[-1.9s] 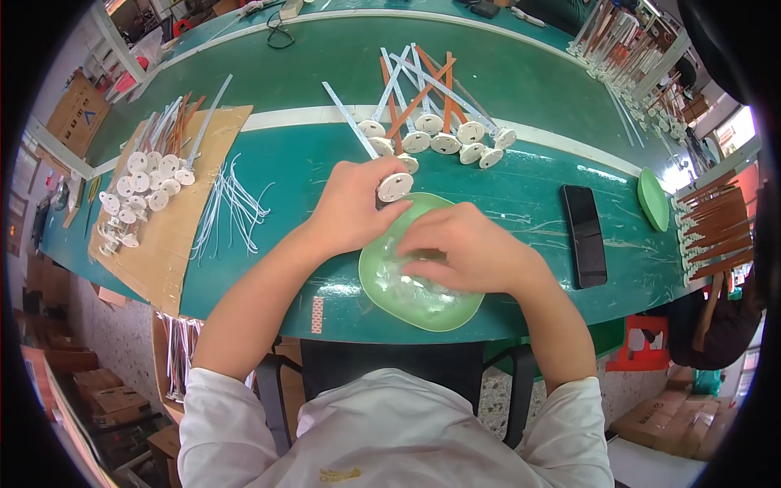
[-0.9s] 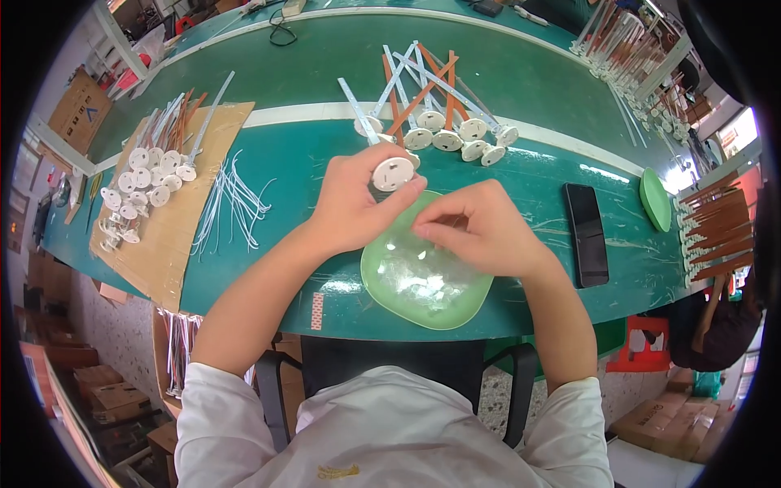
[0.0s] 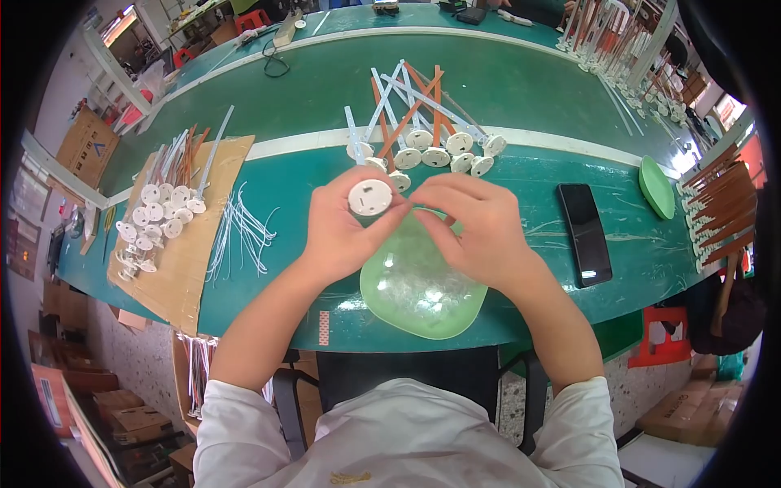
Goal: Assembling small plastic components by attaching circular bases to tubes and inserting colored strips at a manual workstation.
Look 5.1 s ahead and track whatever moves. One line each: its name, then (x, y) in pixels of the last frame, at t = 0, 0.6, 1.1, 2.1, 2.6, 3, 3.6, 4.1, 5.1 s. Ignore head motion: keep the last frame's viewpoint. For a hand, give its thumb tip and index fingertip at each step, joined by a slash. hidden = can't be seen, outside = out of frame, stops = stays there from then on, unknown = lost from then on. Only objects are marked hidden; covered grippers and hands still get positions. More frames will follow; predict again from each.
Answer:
LED strip with round white base: (370, 196) (365, 206) (366, 203) (401, 195) (400, 189) (402, 193) (112, 167) hidden hidden
LED strip with round white base: (360, 151) (360, 151) (360, 151) (360, 151) (360, 151) (360, 151) (360, 151) (360, 151) (373, 171)
left hand: (400, 207)/(389, 190) (402, 214)/(391, 201) (398, 208)/(387, 200) (402, 215)/(408, 166) (394, 207)/(402, 164) (398, 206)/(404, 165) (129, 175)/(125, 172) (160, 158)/(149, 152) (380, 180)/(375, 156)
right hand: (423, 208)/(419, 196) (418, 205)/(420, 201) (422, 208)/(423, 200) (422, 214)/(421, 209) (418, 206)/(419, 200) (423, 210)/(420, 200) (416, 211)/(414, 200) (408, 225)/(410, 213) (411, 210)/(415, 191)

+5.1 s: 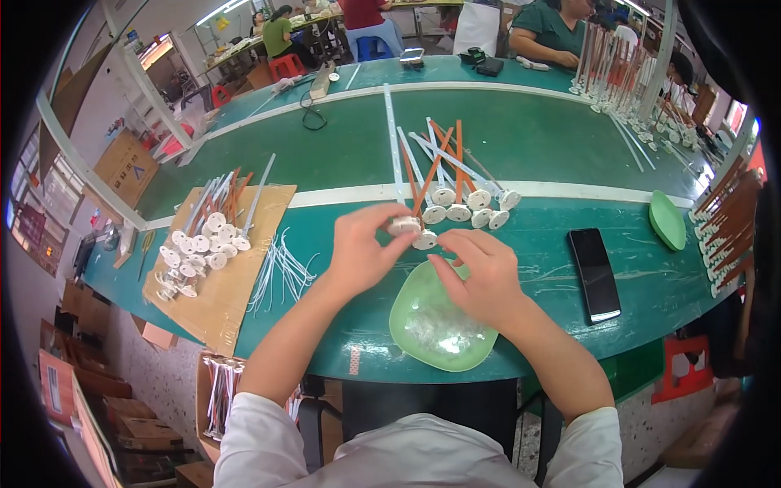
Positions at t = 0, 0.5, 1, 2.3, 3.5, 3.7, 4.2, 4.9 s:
LED strip with round white base: (404, 226) (429, 264) (432, 272) (407, 241) (416, 244) (426, 244) (430, 255) (431, 253)
left hand: (410, 233)/(406, 212) (434, 274)/(437, 232) (437, 284)/(449, 252) (412, 241)/(418, 227) (430, 268)/(432, 220) (433, 277)/(433, 206) (439, 288)/(434, 222) (420, 257)/(438, 212)
right hand: (436, 260)/(439, 244) (437, 268)/(439, 257) (438, 275)/(439, 260) (423, 312)/(413, 304) (444, 250)/(438, 249) (444, 256)/(442, 253) (434, 268)/(434, 264) (440, 263)/(441, 260)

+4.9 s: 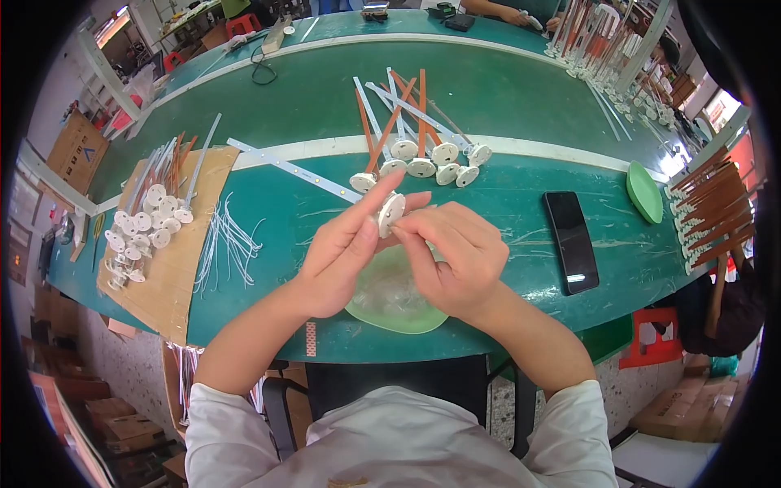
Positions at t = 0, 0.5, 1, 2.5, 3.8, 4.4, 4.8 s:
LED strip with round white base: (390, 215) (386, 211) (381, 205) (381, 202) (378, 211) (375, 212) (371, 206)
left hand: (377, 219)/(398, 166) (384, 225)/(402, 184) (379, 217)/(400, 183) (372, 213)/(393, 177) (379, 230)/(392, 182) (371, 227)/(388, 181) (373, 219)/(387, 178)
right hand: (402, 227)/(403, 223) (404, 225)/(403, 222) (397, 226)/(394, 219) (398, 223)/(396, 216) (399, 226)/(400, 223) (394, 232)/(397, 224) (391, 224)/(389, 217)

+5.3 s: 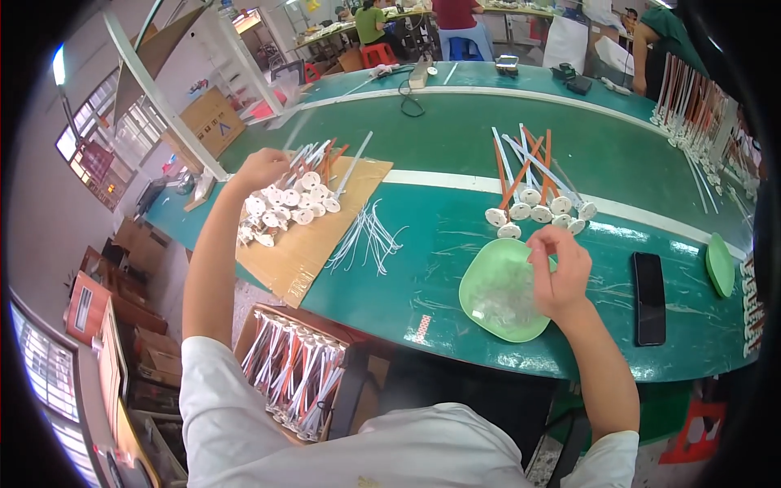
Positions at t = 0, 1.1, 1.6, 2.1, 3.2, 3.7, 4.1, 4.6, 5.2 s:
LED strip with round white base: (495, 217) (491, 213) (512, 247) (506, 250) (512, 246) (512, 253) (514, 237) (496, 218) (495, 226)
left hand: (285, 165)/(284, 169) (492, 222)/(492, 206) (509, 264)/(530, 228) (509, 266)/(528, 235) (498, 249)/(503, 245) (498, 252)/(503, 247) (512, 244)/(518, 217) (498, 223)/(504, 211) (503, 227)/(503, 223)
right hand: (537, 243)/(534, 244) (519, 272)/(514, 263) (517, 251)/(523, 237) (522, 256)/(521, 240) (525, 257)/(523, 250) (526, 261)/(523, 251) (528, 248)/(528, 234) (496, 309)/(492, 283) (507, 293)/(504, 285)

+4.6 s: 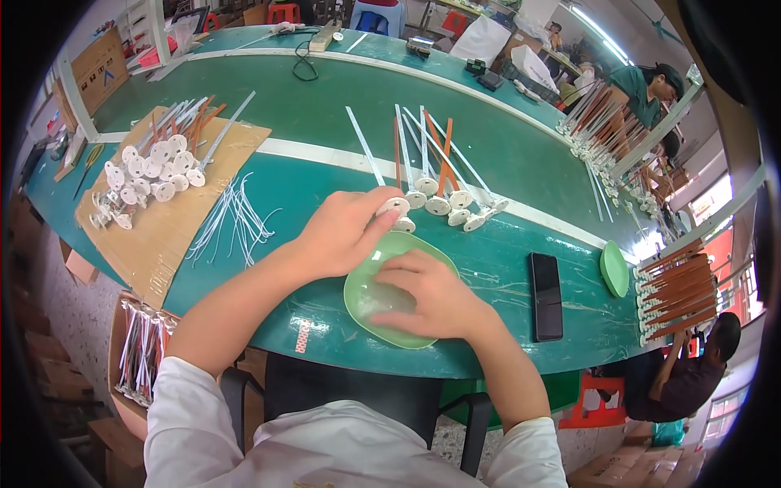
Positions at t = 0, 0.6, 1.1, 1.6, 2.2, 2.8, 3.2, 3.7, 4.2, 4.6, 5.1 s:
LED strip with round white base: (393, 209) (389, 216) (389, 218) (391, 212) (396, 222) (394, 222) (396, 215) (414, 227) (408, 238) stops
left hand: (393, 213)/(400, 200) (397, 218)/(396, 212) (398, 224)/(396, 213) (397, 223)/(398, 210) (404, 241)/(409, 219) (402, 240)/(409, 218) (403, 239)/(416, 201) (397, 250)/(418, 204) (394, 261)/(415, 221) (391, 260)/(411, 218) (393, 259)/(402, 218)
right hand: (386, 308)/(381, 279) (399, 292)/(396, 282) (397, 310)/(388, 301) (403, 276)/(403, 260) (408, 262)/(414, 241) (404, 263)/(408, 247) (422, 247)/(422, 243) (432, 250)/(433, 243) (424, 268)/(425, 248) (421, 266)/(424, 245) (426, 257)/(430, 247)

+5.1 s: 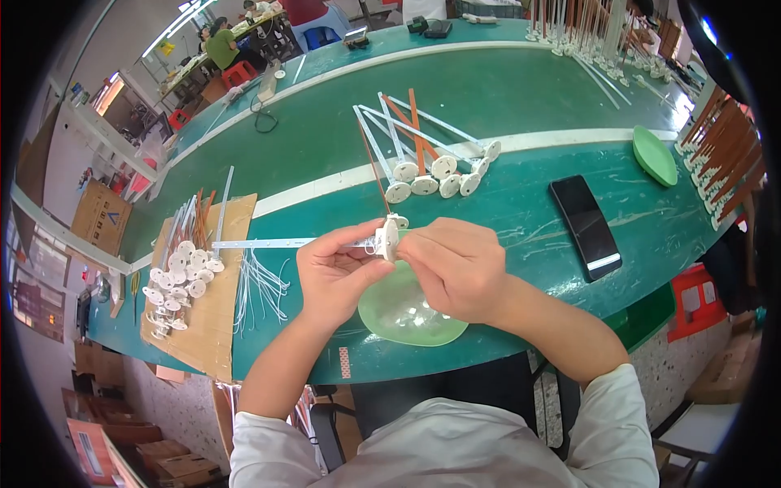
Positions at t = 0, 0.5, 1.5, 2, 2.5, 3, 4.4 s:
LED strip with round white base: (387, 240) (396, 227) (162, 254) hidden hidden hidden hidden
LED strip with round white base: (398, 222) (398, 222) (398, 222) (398, 222) (381, 206) (396, 255) (368, 236)
left hand: (388, 266)/(377, 222) (395, 245)/(400, 216) (167, 261)/(165, 254) (361, 198)/(341, 200) (371, 204)/(384, 190) (404, 264)/(404, 242) (386, 241)/(386, 219)
right hand: (410, 252)/(402, 245) (411, 251)/(402, 245) (416, 234)/(419, 235) (414, 239)/(414, 240) (424, 217)/(426, 207) (407, 252)/(406, 238) (420, 296)/(414, 290)

